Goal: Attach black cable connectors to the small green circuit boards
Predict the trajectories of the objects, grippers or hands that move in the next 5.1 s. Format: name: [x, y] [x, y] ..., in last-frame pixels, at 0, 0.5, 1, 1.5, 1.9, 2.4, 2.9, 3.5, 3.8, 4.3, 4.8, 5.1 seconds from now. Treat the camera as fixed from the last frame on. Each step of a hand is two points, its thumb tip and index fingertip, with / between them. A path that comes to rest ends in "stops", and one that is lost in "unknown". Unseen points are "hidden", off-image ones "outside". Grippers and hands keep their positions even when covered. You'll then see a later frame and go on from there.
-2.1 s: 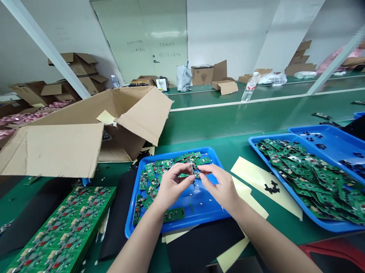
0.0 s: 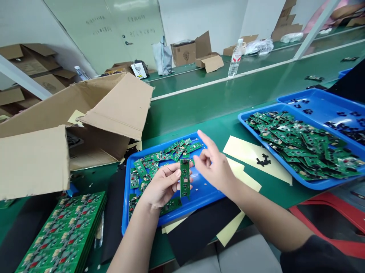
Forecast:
small green circuit board: [185, 177] [183, 175] [185, 175] [187, 178] [186, 170] [189, 177] [190, 176] [184, 162] [182, 162] [174, 158] [184, 163] [186, 163]
left hand: [183, 172]/[191, 167] [180, 168]/[187, 163] [182, 168]/[188, 162] [184, 173]/[191, 165] [183, 168]/[186, 156] [187, 175]/[193, 167] [192, 176]/[192, 168] [183, 169]/[185, 156] [183, 168]/[183, 156] [176, 166]/[173, 152] [183, 169]/[183, 156] [187, 173]/[188, 159]
right hand: [197, 158]/[193, 142] [194, 160]/[194, 165] [194, 159]/[197, 164] [195, 157]/[195, 162] [193, 164]/[196, 169] [196, 158]/[197, 160] [200, 160]/[190, 163] [193, 163]/[189, 158] [193, 165]/[190, 167] [191, 169]/[186, 161] [188, 169]/[190, 170] [191, 166]/[192, 169]

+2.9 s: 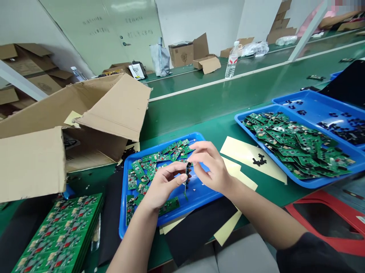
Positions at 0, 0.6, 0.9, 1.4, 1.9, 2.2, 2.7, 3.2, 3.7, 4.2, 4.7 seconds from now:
small green circuit board: [187, 177] [182, 163] [180, 163] [171, 159] [182, 164] [183, 163] [186, 176] [184, 178] [186, 177] [188, 176] [185, 179]
left hand: [189, 177]/[190, 169] [181, 170]/[182, 157] [180, 169]/[180, 157] [174, 167]/[171, 153] [181, 170]/[181, 157] [185, 174]/[185, 160] [188, 173]/[189, 170] [181, 173]/[189, 167] [185, 175]/[188, 166] [186, 174]/[188, 170] [184, 173]/[191, 169]
right hand: [197, 161]/[187, 164] [190, 164]/[186, 159] [190, 166]/[187, 168] [188, 170]/[183, 162] [185, 170]/[187, 171] [188, 167]/[189, 170] [189, 164]/[192, 169] [188, 168]/[187, 160] [190, 165]/[186, 169] stops

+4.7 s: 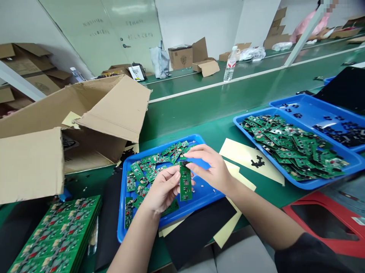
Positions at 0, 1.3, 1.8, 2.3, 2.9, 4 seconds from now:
small green circuit board: [185, 180] [182, 161] [259, 128] hidden hidden hidden
black adhesive sheet: [198, 232] [198, 232] [198, 232] [198, 232] [192, 246] [217, 247]
right hand: [190, 164]/[185, 159] [178, 152]/[176, 151] [255, 128]/[256, 126] [311, 132]/[320, 132] [201, 230]/[191, 227] [179, 247]/[171, 252]

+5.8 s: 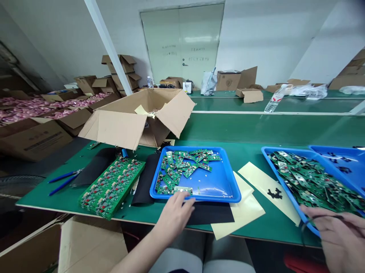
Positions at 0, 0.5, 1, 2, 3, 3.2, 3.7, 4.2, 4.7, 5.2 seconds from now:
small green circuit board: [183, 190] [183, 187] [207, 146] [210, 139] [209, 139] [211, 140] [217, 139] [217, 134] [215, 131] [209, 127]
thin black strip: hidden [250, 185] [238, 139] [224, 139] [226, 133] [222, 131] [221, 134] [241, 132] [223, 136] [226, 140]
left hand: [191, 207]/[195, 200] [187, 187]/[187, 186] [215, 137]/[224, 138] [215, 134]/[223, 141] [213, 131]/[215, 144] [215, 132]/[217, 147] [219, 137]/[214, 153] [217, 142]/[225, 124] [216, 137]/[218, 126] [210, 135]/[211, 121]

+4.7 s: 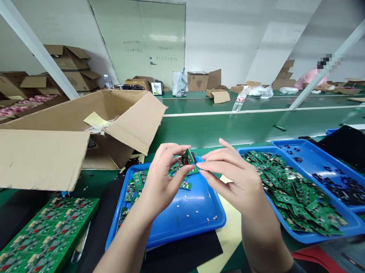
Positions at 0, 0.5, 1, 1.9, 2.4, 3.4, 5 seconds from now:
small green circuit board: [189, 158] [179, 155] [189, 176] [187, 193] [193, 196] [186, 203] [181, 183]
thin black strip: [200, 165] [204, 172] [215, 206] [192, 197] [212, 193] [214, 192] [201, 194]
left hand: [191, 165]/[192, 150] [183, 164]/[181, 145] [189, 180]/[192, 171] [189, 196]/[189, 186] [194, 207]/[196, 186] [184, 198]/[193, 192] [180, 185]/[183, 181]

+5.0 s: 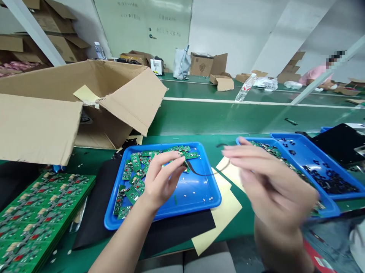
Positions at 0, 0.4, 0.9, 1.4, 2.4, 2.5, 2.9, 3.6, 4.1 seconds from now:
small green circuit board: [184, 163] [188, 166] [191, 169] [194, 173] [193, 183] [193, 184] [194, 185] [194, 177] [249, 163]
thin black strip: [206, 174] [207, 210] [215, 202] [196, 168] [193, 168] [193, 168] hidden hidden hidden
left hand: [182, 166]/[188, 161] [184, 168]/[188, 165] [192, 175]/[192, 162] [190, 175]/[195, 159] [193, 172]/[198, 165] [194, 173]/[198, 165] [194, 176]/[199, 175] [187, 166]/[187, 165] [193, 164]/[193, 155]
right hand: [237, 181]/[225, 177] [196, 179]/[188, 165] [197, 173]/[190, 161] [201, 172]/[192, 157] [200, 169]/[189, 156] [200, 170]/[189, 156] [200, 173]/[186, 159] [203, 177]/[199, 173] [254, 171]/[251, 176]

